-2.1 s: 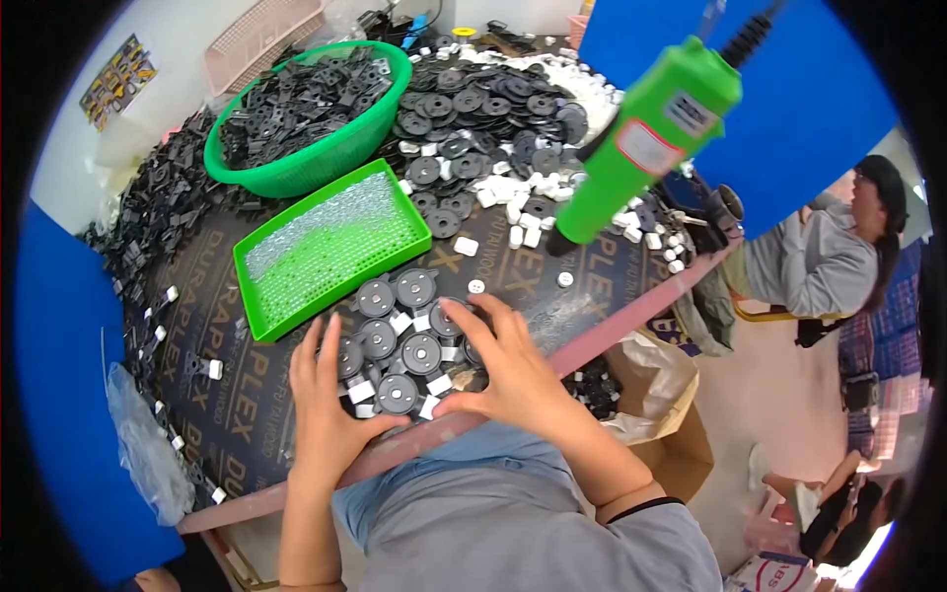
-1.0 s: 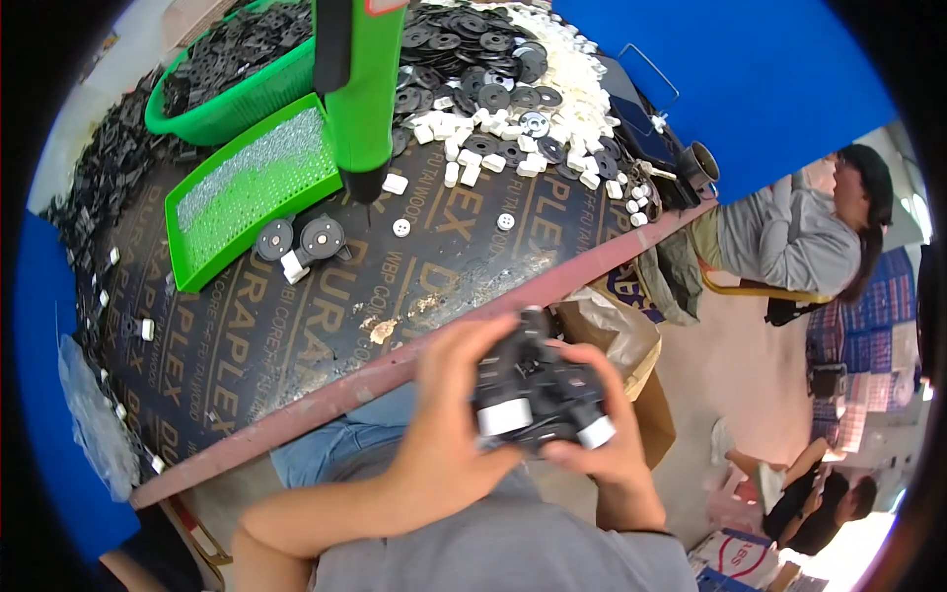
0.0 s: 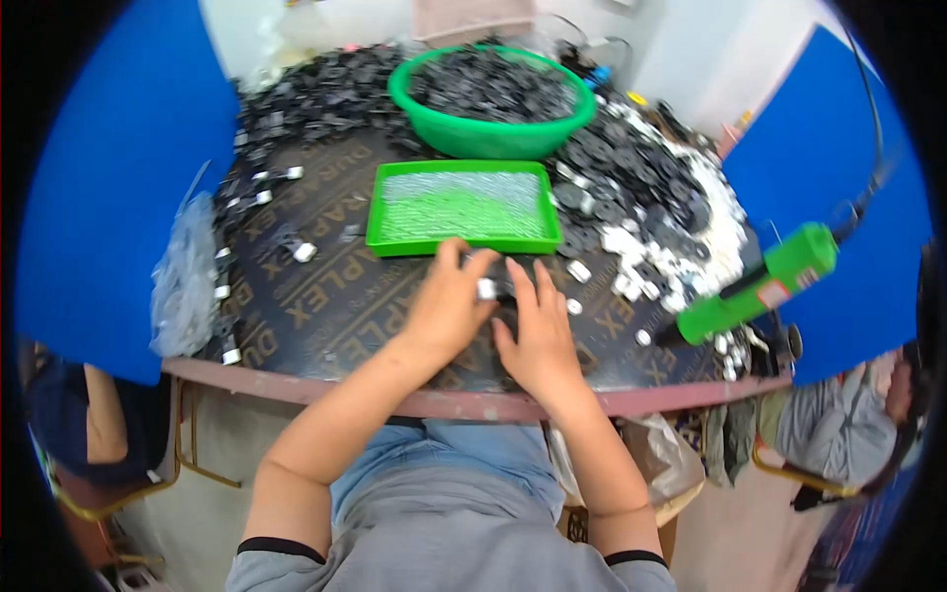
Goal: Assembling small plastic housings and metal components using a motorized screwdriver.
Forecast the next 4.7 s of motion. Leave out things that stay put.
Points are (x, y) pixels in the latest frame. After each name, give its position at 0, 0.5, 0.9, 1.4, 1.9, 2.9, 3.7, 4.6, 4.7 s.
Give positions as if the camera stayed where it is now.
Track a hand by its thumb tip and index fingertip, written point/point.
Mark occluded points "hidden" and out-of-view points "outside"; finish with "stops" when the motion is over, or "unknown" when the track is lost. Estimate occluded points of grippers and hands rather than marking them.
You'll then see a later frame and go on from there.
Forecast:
pair of assembled black disc units: (497, 286) (634, 494) hidden hidden hidden hidden hidden hidden hidden
black housing with white tip: hidden (246, 255) (246, 255) (246, 255) (246, 255) (246, 255) (246, 255) (361, 315) (367, 315)
black housing with white tip: hidden (228, 339) (228, 339) (302, 311) (382, 282) hidden (503, 323) (486, 308) (486, 308)
left hand: (488, 305)/(491, 255) (625, 495)/(644, 468) (588, 494)/(604, 469) (314, 352)/(309, 308) (285, 210)/(264, 189) (271, 240)/(271, 210) (277, 287)/(276, 254) (255, 289)/(262, 269) (264, 297)/(273, 277)
right hand: (503, 320)/(516, 266) (634, 496)/(640, 472) (610, 485)/(615, 453) (318, 287)/(308, 253) (314, 265)/(326, 247) (335, 299)/(332, 266) (511, 351)/(510, 307) (423, 362)/(417, 326) (423, 362)/(417, 329)

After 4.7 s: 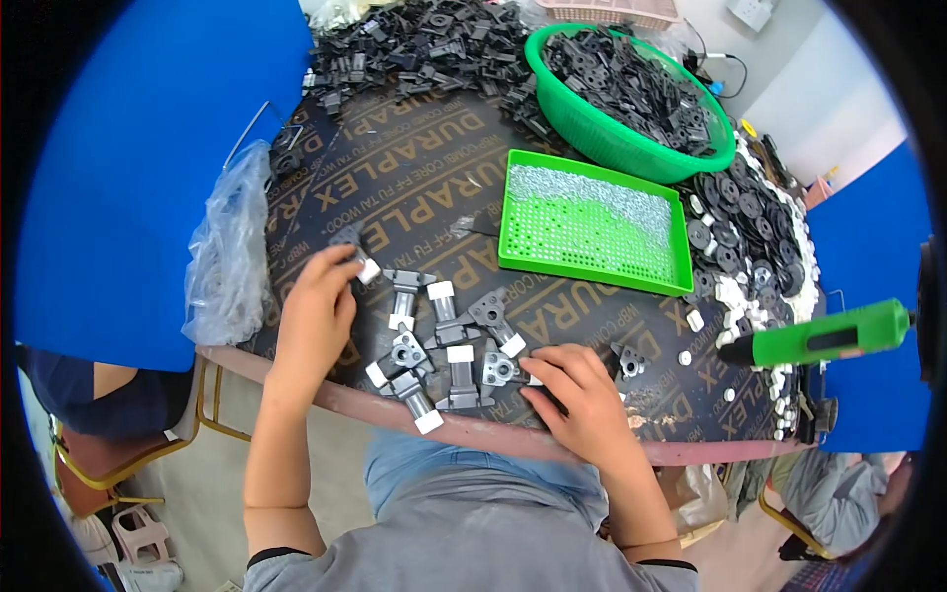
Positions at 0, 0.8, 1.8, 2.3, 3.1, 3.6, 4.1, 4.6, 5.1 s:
black housing with white tip: (355, 252) (376, 288) (422, 273) (372, 281) stops
black housing with white tip: (417, 400) (417, 400) (417, 400) (504, 382) (437, 387) (437, 387) (444, 396) (353, 347) (350, 349)
black housing with white tip: (397, 358) (422, 342) (413, 348) stops
black housing with white tip: (404, 296) (404, 296) (404, 296) (404, 296) (472, 250) (472, 306) stops
black housing with white tip: (462, 377) (470, 352) (638, 347) (629, 361) (598, 350) (598, 350) (598, 350) (590, 351) (592, 332)
black housing with white tip: (507, 370) (631, 369) stops
black housing with white tip: (627, 364) (627, 364) (627, 364) (627, 364) (627, 364) (627, 364) (627, 364) (644, 381) (658, 395)
left hand: (329, 290)/(344, 267) (416, 393)/(415, 353) (422, 285)/(413, 255) (487, 400)/(500, 350) (468, 269)/(474, 248) (408, 393)/(400, 364) (448, 426)/(430, 409) (339, 365)/(328, 360) (385, 304)/(387, 266)
right hand: (526, 395)/(531, 363) (495, 412)/(471, 387) (620, 370)/(649, 352) (587, 415)/(609, 380) outside unknown

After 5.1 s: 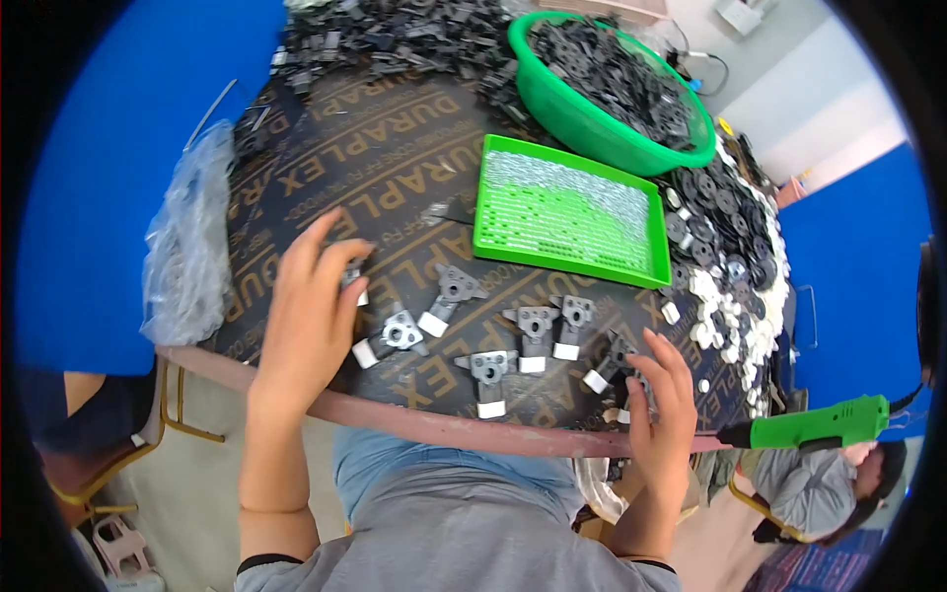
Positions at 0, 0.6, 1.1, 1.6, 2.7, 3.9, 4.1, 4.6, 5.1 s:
black housing with white tip: (490, 380) (487, 381) (486, 360) stops
black housing with white tip: (610, 360) (615, 346) (606, 334) stops
black housing with white tip: (641, 389) (635, 360) (635, 376) stops
left hand: (356, 296)/(358, 255) (472, 414)/(462, 352) (197, 294)/(195, 261) (181, 275)/(182, 262) (157, 268)/(159, 265) (594, 393)/(594, 382) (593, 397)/(590, 384) (585, 413)/(580, 402) (584, 410)/(583, 400)
right hand: (637, 382)/(635, 359) (627, 362)/(637, 329) (618, 366)/(639, 337) (613, 363)/(635, 339) (679, 382)/(644, 370) (598, 413)/(613, 395) (599, 416)/(612, 404) (621, 381)/(625, 380) (604, 394)/(612, 378)

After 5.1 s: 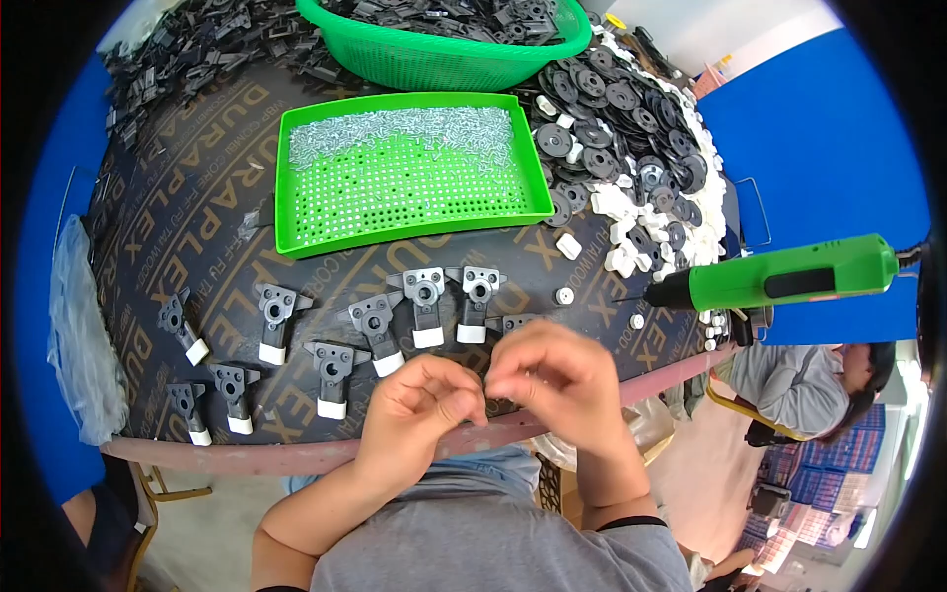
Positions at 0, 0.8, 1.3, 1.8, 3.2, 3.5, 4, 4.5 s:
black housing with white tip: (476, 300) (490, 295) (505, 279) stops
handful of small metal rings: (482, 392) (476, 402) (461, 389) (475, 395) hidden hidden hidden hidden
handful of small metal rings: hidden hidden hidden hidden hidden hidden (50, 366) (318, 399)
left hand: (470, 403)/(468, 390) (455, 402)/(458, 385) (451, 384)/(455, 353) (458, 398)/(462, 384) (99, 364)/(93, 355) (84, 372)/(82, 362) (50, 382)/(46, 373) (312, 409)/(316, 394)
right hand: (489, 380)/(491, 360) (479, 307)/(482, 255) (463, 409)/(456, 376) (439, 278)/(444, 268) (387, 311)/(390, 300) (413, 289)/(415, 280) (397, 325)/(389, 312) (353, 420)/(332, 396)

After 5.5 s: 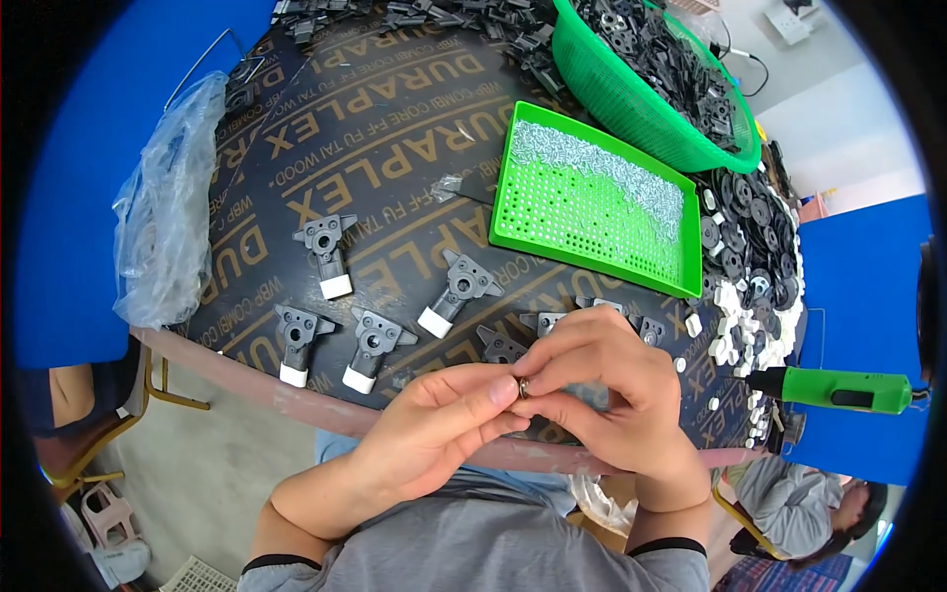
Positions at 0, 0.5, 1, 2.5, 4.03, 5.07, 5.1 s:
handful of small metal rings: (522, 388) (495, 448) (496, 433) (437, 398) (347, 405) (306, 394) (309, 395)
left hand: (491, 380)/(533, 376) (477, 445)/(501, 435) (471, 433)/(484, 427) (413, 404)/(447, 401) (336, 414)/(311, 355) (291, 384)/(294, 359) (297, 387)/(298, 360)
right hand: (525, 401)/(535, 387) (528, 380)/(509, 356) (503, 438)/(498, 406) (434, 380)/(429, 365) (360, 433)/(345, 397) (316, 393)/(283, 361) (322, 404)/(291, 375)

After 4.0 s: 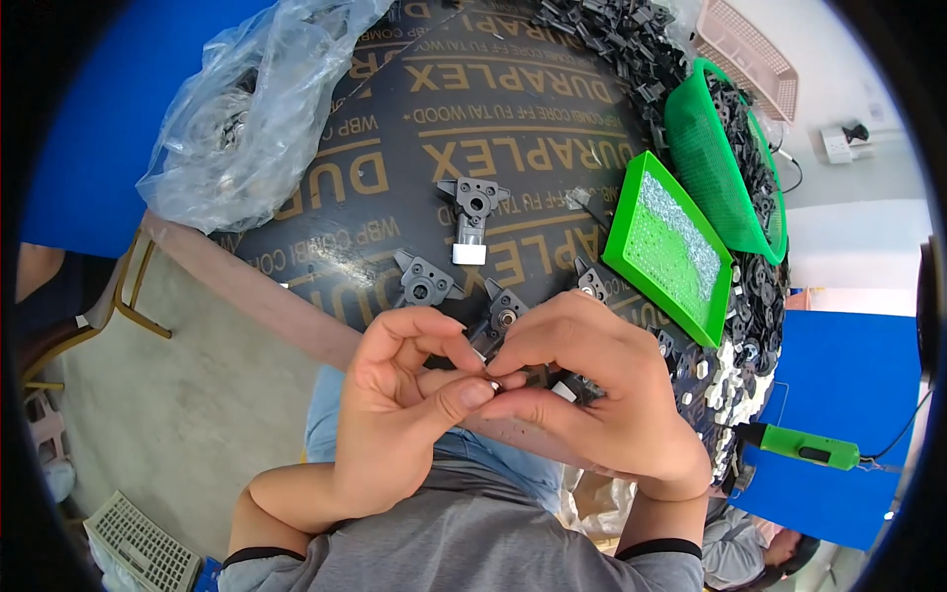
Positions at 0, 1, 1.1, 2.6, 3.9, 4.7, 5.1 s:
handful of small metal rings: (493, 382) (455, 364) (457, 365) hidden hidden hidden hidden
stack of black plastic discs: hidden hidden hidden hidden (777, 412) (624, 455) (635, 436)
left hand: (471, 390)/(451, 320) (427, 349)/(430, 320) (433, 353)/(432, 322) (364, 314)/(369, 245) (650, 491)/(661, 471) (638, 411)/(647, 425) (652, 443)/(647, 434)
right hand: (493, 413)/(502, 374) (473, 365)/(458, 322) (472, 378)/(460, 340) (771, 415)/(776, 410) (780, 414)/(789, 398) (674, 453)/(671, 437) (669, 443)/(680, 418)

